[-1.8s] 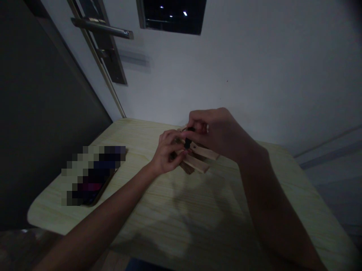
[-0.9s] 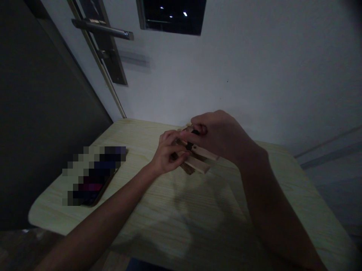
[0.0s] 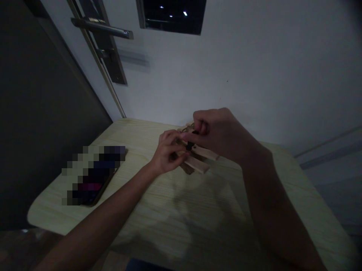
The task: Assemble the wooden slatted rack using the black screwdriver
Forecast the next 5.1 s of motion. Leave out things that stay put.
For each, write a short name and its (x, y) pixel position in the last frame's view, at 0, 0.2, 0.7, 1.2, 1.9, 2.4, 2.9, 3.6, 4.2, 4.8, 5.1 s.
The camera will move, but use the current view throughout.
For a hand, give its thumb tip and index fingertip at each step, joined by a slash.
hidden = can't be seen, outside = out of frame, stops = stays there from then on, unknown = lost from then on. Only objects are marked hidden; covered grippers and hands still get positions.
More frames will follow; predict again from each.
left hand: (189, 154)/(187, 153) (187, 154)/(187, 153) (178, 143)/(184, 137) (176, 138)/(181, 135) (177, 139)/(181, 134) (176, 138)/(181, 134) (176, 139)/(181, 133) (187, 152)/(185, 148) (188, 151)/(184, 149) (183, 152)/(187, 145) (186, 152)/(185, 149)
right hand: (184, 134)/(199, 135) (188, 136)/(184, 135) (192, 133)/(187, 135) (187, 137)/(190, 135) (189, 135)/(188, 136) (189, 133)/(189, 134) (189, 134)/(197, 136) (181, 126)/(199, 138) (190, 136)/(180, 127) (190, 137)/(195, 137) (186, 132)/(198, 139)

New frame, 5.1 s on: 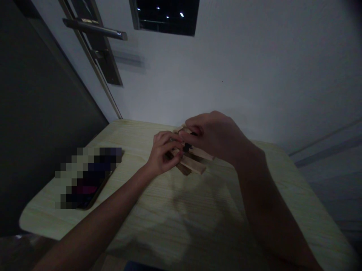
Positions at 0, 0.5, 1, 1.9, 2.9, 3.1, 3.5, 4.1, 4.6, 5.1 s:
left hand: (184, 153)/(183, 150) (187, 153)/(180, 152) (176, 146)/(180, 144) (186, 154)/(182, 151) (186, 153)/(182, 151) (185, 153)/(184, 150) stops
right hand: (183, 133)/(195, 139) (182, 141)/(179, 136) (183, 136)/(180, 135) (186, 135)/(176, 132) (187, 136)/(179, 131) (185, 136)/(186, 135) (177, 135)/(185, 130) (183, 136)/(190, 136) (179, 134)/(188, 129) (180, 137)/(195, 138)

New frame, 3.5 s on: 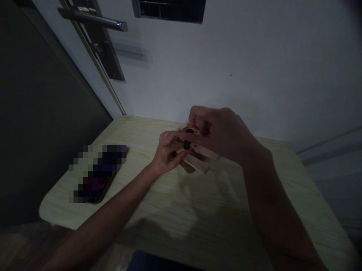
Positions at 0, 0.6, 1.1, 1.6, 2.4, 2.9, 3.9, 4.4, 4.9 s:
right hand: (182, 135)/(190, 130) (187, 136)/(195, 136) (184, 134)/(193, 128) (185, 137)/(200, 138) (188, 138)/(189, 127) (193, 136)/(185, 133) (190, 141)/(188, 137) (181, 138)/(199, 139) (189, 138)/(190, 133)

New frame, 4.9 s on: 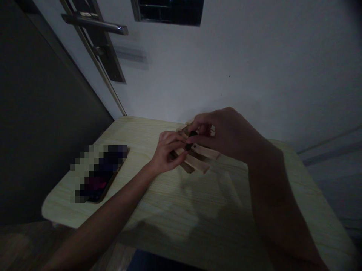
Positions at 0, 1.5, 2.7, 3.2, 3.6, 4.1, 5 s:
right hand: (188, 138)/(190, 133) (184, 135)/(194, 133) (194, 139)/(188, 136) (187, 133)/(203, 139) (190, 139)/(190, 132) (193, 136)/(197, 134) (184, 134)/(197, 135)

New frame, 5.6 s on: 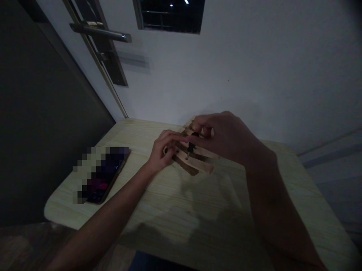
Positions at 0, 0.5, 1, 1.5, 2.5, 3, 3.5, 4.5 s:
left hand: (178, 146)/(185, 142) (191, 157)/(188, 147) (189, 153)/(189, 147) (189, 154)/(189, 145) (188, 152)/(188, 145) (189, 153)/(188, 146) (189, 153)/(189, 145) (192, 155)/(189, 145)
right hand: (189, 138)/(196, 138) (185, 133)/(200, 142) (188, 139)/(189, 132) (192, 141)/(194, 138) (187, 134)/(186, 128) (190, 138)/(196, 138) (191, 136)/(186, 130) (189, 135)/(201, 138)

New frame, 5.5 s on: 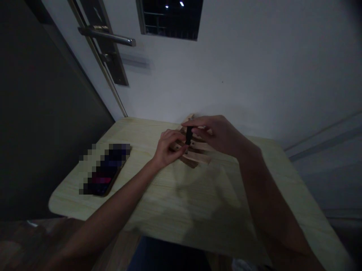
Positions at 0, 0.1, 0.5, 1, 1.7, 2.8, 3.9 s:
black stubby screwdriver: (189, 135) (188, 136) (194, 138) stops
left hand: (189, 147)/(187, 142) (189, 147)/(187, 141) (177, 138)/(181, 138) stops
right hand: (192, 130)/(183, 128) (191, 132)/(182, 129) (197, 133)/(192, 127) (197, 141)/(192, 127) (199, 141)/(199, 127) (196, 142)/(195, 125) (194, 143)/(195, 127)

